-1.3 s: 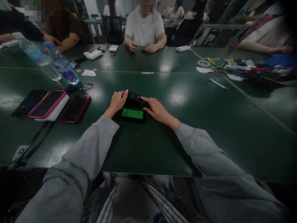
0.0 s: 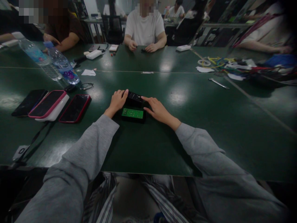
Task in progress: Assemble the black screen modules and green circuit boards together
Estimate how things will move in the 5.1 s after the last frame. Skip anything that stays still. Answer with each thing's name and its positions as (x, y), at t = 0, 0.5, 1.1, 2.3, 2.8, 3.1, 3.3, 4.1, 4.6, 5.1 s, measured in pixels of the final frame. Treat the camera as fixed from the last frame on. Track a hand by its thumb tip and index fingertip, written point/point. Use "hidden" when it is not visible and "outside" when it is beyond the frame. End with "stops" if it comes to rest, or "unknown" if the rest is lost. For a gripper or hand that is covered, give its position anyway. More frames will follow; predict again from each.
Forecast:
black plastic module casing: (135, 98) (135, 98) (136, 98) (171, 89) (177, 84) (162, 88) (164, 90) (161, 89) stops
black plastic module casing: (134, 119) (134, 119) (134, 119) (134, 119) (134, 119) (134, 119) (134, 119) (134, 119) (132, 118) (133, 110)
green circuit board with screen: (133, 113) (133, 113) (133, 113) (133, 113) (133, 113) (133, 113) (133, 113) (133, 113) (132, 113) (134, 107)
right hand: (145, 108)/(141, 97) (144, 108)/(141, 97) (144, 108)/(142, 98) (168, 92)/(175, 92) (173, 88)/(180, 88) (159, 94)/(166, 92) (162, 93)/(164, 95) (166, 93)/(165, 93) (136, 119)/(132, 108) (137, 116)/(133, 106)

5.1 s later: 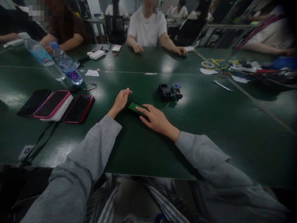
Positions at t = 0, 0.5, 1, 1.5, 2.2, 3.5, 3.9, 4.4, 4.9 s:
black plastic module casing: (137, 112) (142, 106) (142, 106) (144, 104) (140, 106) stops
green circuit board with screen: (138, 108) (143, 102) (143, 102) (146, 100) (141, 103) stops
left hand: (128, 88)/(132, 93) (132, 92)/(133, 95) stops
right hand: (141, 117)/(137, 108) (146, 112)/(144, 101) (146, 112)/(144, 102) (148, 109)/(147, 100) (147, 112)/(141, 104) (146, 112)/(141, 105) stops

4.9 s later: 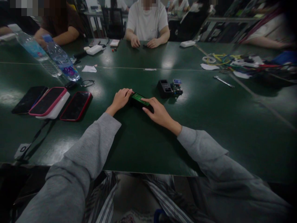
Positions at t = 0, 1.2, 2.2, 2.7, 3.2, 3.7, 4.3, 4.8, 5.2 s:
black plastic module casing: (165, 87) (165, 87) (165, 87) (165, 87) (165, 87) (165, 87) (165, 87) (164, 87) (151, 91)
black plastic module casing: (140, 103) (147, 95) (153, 88) (138, 87) (135, 95) (135, 92) stops
green circuit board with screen: (141, 99) hidden hidden (154, 88) (152, 90) (146, 91) stops
left hand: (131, 90)/(133, 94) (131, 90)/(132, 94) (131, 89)/(134, 93) (125, 84)/(129, 87) (138, 93)/(136, 91) (141, 99)/(139, 87) (140, 100)/(141, 89) unknown
right hand: (144, 108)/(141, 100) (154, 95)/(151, 95) (148, 96)/(153, 90) (138, 98)/(140, 88) (148, 97)/(148, 88) (145, 104)/(144, 93) (143, 103)/(145, 88) (162, 96)/(166, 86) (152, 101)/(152, 91)

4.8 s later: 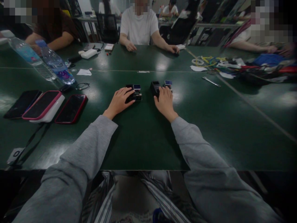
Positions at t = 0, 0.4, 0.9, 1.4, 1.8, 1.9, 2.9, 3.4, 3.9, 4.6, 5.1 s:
black plastic module casing: (156, 89) (144, 92) stops
green circuit board with screen: (168, 87) (168, 87) (167, 89) (151, 91) stops
right hand: (155, 97)/(158, 87) (146, 102)/(145, 92) (169, 88)/(169, 83) (154, 94)/(153, 91) (152, 95)/(153, 90) (152, 95)/(153, 89) (148, 100)/(149, 92) stops

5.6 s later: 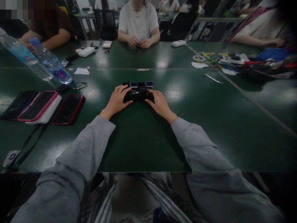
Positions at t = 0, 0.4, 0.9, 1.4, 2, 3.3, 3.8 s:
green circuit board with screen: (150, 89) (150, 89) (150, 89) (150, 89) (150, 89) (155, 91) (159, 99)
right hand: (147, 99)/(148, 91) (147, 100)/(149, 90) (146, 100)/(150, 87) (147, 101)/(149, 89) (147, 101)/(149, 89) (152, 96)/(157, 91) (158, 105)/(159, 97)

